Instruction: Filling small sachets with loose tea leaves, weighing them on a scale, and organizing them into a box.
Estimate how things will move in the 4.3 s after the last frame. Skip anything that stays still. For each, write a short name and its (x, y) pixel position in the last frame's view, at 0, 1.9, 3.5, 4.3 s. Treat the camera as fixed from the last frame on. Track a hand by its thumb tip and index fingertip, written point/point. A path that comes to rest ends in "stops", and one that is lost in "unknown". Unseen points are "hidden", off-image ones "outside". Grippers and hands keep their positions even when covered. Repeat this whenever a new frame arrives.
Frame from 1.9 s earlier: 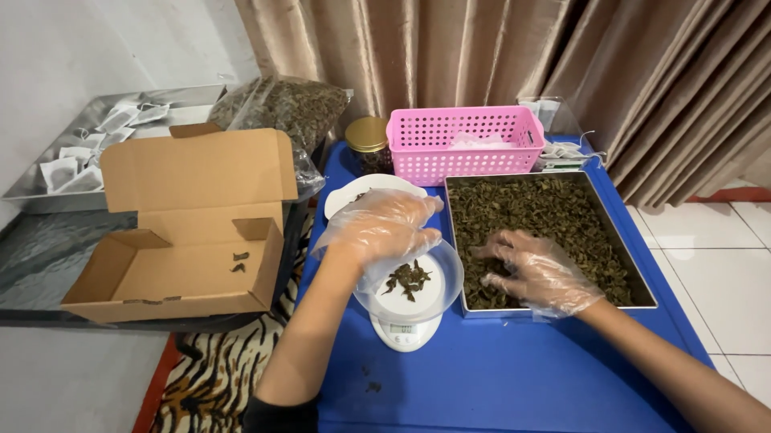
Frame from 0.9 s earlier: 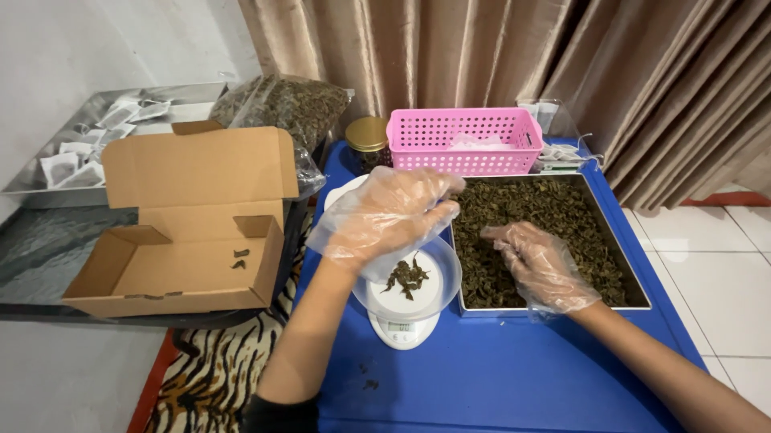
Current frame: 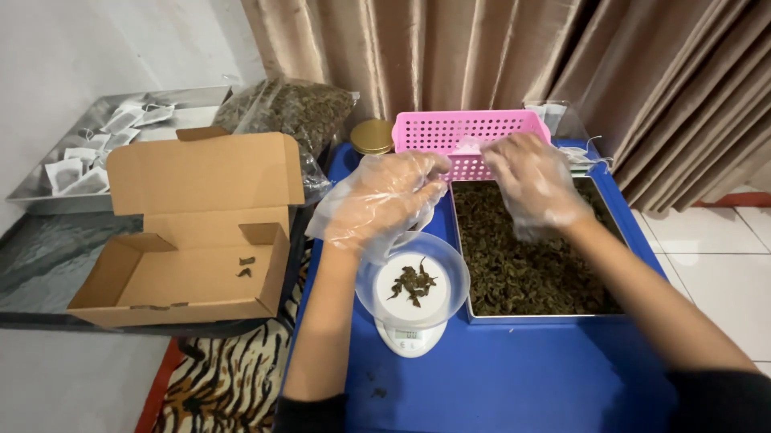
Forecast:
white drawstring tea sachet: hidden hidden (492, 113) (493, 260)
left hand: (440, 187)/(448, 173) (457, 138)/(464, 136) (502, 98)/(505, 90) (481, 261)/(484, 243)
right hand: (485, 160)/(491, 157) (491, 239)/(498, 236) (505, 246)/(514, 243) (503, 266)/(500, 264)

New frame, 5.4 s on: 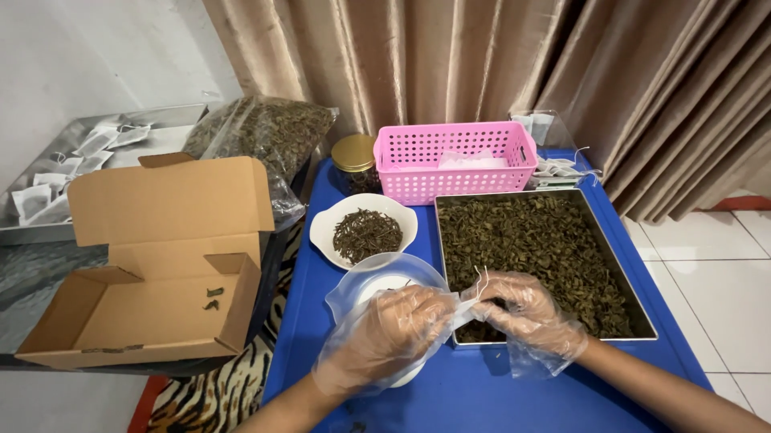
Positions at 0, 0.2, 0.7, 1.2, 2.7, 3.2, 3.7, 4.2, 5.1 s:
white drawstring tea sachet: (463, 312) (467, 312) (467, 322) (461, 316) (463, 319) (460, 318) (462, 323) (463, 323) (463, 347)
left hand: (441, 318)/(451, 304) (437, 318)/(467, 303) (445, 317)/(452, 305) (442, 315)/(450, 299) (444, 325)/(465, 300) (443, 324)/(474, 297) (446, 327)/(483, 297) (442, 333)/(480, 302) (442, 325)/(462, 319)
right hand: (478, 315)/(470, 309) (477, 317)/(470, 311) (475, 314)/(471, 311) (473, 312)/(470, 292) (475, 319)/(482, 315) (473, 323)/(469, 317) (472, 324)/(470, 317) stops

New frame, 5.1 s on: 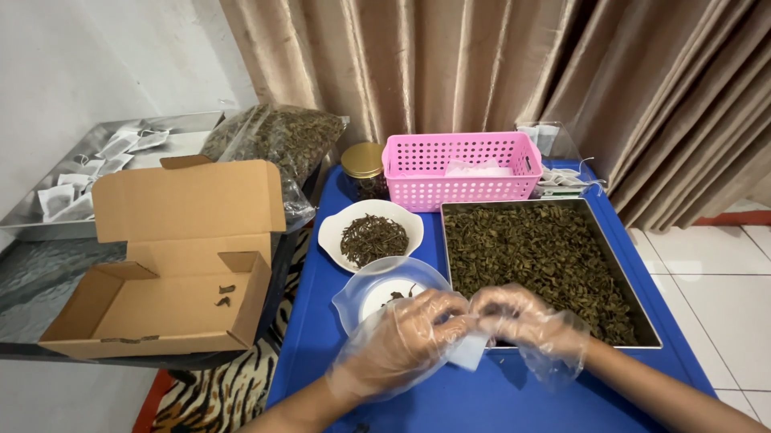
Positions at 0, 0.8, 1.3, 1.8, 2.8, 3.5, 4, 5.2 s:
white drawstring tea sachet: (469, 346) (476, 345) (481, 344) (480, 333) (490, 346) (478, 323) (485, 312) (479, 321)
left hand: (449, 323)/(469, 317) (460, 333)/(462, 320) (460, 345)/(474, 331) (466, 329)/(467, 322) (454, 351)/(485, 327) (467, 341)/(458, 322) (469, 341)/(466, 312) (412, 320)/(418, 295)
right hand: (477, 326)/(475, 324) (482, 328)/(481, 324) (484, 335)/(471, 318) (483, 315)/(473, 304) (489, 340)/(486, 336) (469, 344)/(456, 301) (481, 323)/(469, 295) (473, 333)/(458, 304)

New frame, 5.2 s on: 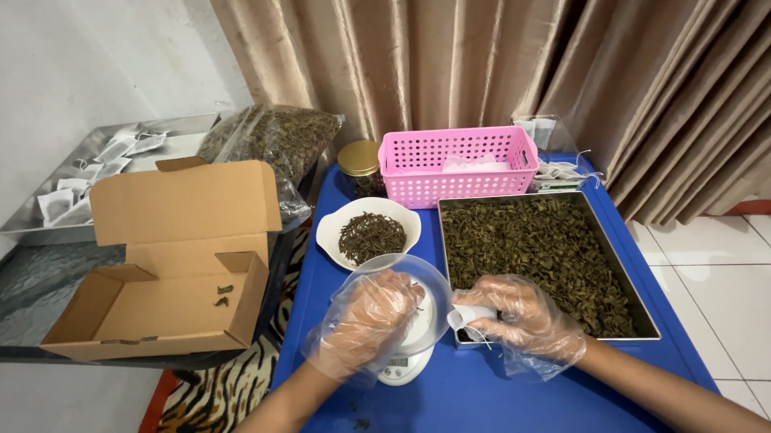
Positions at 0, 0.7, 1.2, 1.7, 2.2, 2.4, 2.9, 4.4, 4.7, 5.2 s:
left hand: (409, 317)/(415, 292) (430, 307)/(442, 287) (438, 315)/(451, 292) (443, 311)/(453, 291) (413, 318)/(422, 280) (407, 323)/(410, 289) (416, 311)/(427, 290) (444, 319)/(468, 289) (454, 319)/(464, 297) (457, 314)/(456, 306)
right hand: (469, 329)/(453, 301) (468, 318)/(454, 289) (470, 321)/(455, 297) (472, 319)/(459, 291) (473, 321)/(459, 286) (472, 320)/(459, 287) (471, 322)/(457, 289) (469, 322)/(457, 300) (474, 321)/(458, 293) (477, 319)/(470, 293)

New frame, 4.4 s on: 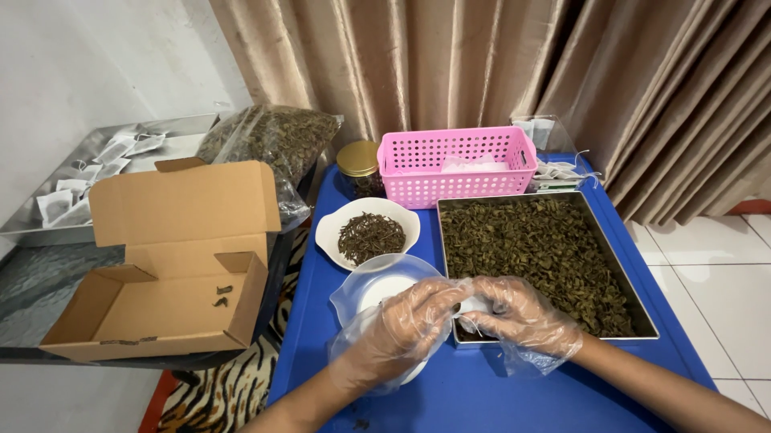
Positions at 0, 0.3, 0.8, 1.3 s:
left hand: (443, 318)/(467, 289) (452, 319)/(463, 296) (456, 314)/(454, 306) (435, 303)/(447, 291)
right hand: (468, 322)/(456, 300) (472, 321)/(456, 293) (475, 318)/(468, 293) (482, 308)/(463, 293)

